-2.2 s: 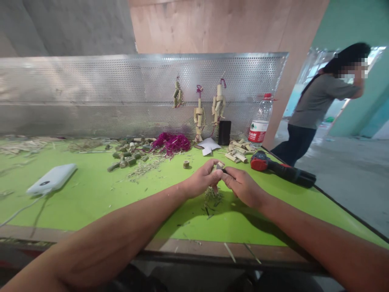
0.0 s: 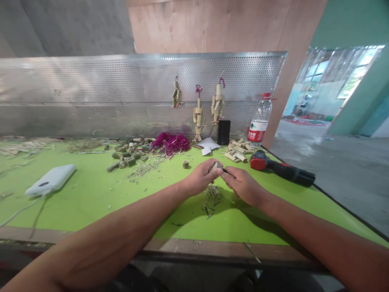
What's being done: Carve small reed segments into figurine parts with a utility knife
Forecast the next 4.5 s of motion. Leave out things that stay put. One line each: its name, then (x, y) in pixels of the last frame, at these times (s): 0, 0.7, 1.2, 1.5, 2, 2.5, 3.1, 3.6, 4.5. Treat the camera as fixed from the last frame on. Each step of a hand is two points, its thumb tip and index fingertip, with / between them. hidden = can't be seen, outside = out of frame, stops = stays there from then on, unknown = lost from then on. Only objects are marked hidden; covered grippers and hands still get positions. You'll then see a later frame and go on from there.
short pale reed segment: (216, 165) (216, 165) (213, 166) (210, 163) (206, 164) (213, 169) (215, 165) stops
yellow utility knife: (226, 171) (226, 170) (237, 170) (239, 171) (224, 168) (224, 177) (223, 175) stops
small brown sandpaper piece: hidden hidden (219, 170) (218, 169) (214, 165) (219, 164) stops
left hand: (223, 169)/(222, 171) (223, 168)/(220, 171) (220, 171)/(225, 164) (216, 167)/(220, 158) (209, 164)/(213, 168) (214, 171)/(220, 169) (218, 168)/(222, 169) stops
right hand: (220, 172)/(227, 182) (220, 172)/(227, 181) (233, 162)/(238, 175) (233, 163)/(238, 175) (218, 172)/(221, 177) (218, 177)/(221, 183) (218, 176)/(220, 183) stops

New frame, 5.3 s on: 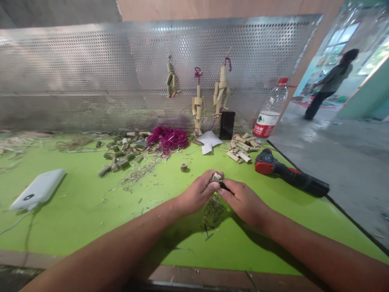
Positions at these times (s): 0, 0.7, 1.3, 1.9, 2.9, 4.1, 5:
left hand: (220, 182)/(224, 181) (220, 181)/(223, 180) (221, 183)/(220, 179) (220, 181)/(218, 183) (219, 182)/(224, 171) (220, 181)/(221, 185) (221, 181)/(219, 186)

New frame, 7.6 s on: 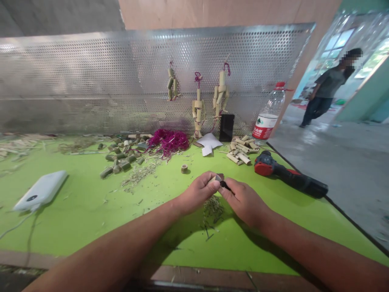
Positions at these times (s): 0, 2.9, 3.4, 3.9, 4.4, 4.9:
short pale reed segment: (216, 178) hidden hidden hidden hidden (199, 193)
yellow utility knife: (226, 186) (242, 189) (242, 189) hidden hidden hidden
clear water bottle with red label: (269, 115) hidden (287, 98) hidden hidden hidden
red bottle cap: (280, 84) hidden (312, 48) hidden hidden hidden
left hand: (221, 182)/(221, 185) (204, 174)/(205, 173) (206, 173)/(207, 172) (237, 108)/(254, 94) unknown

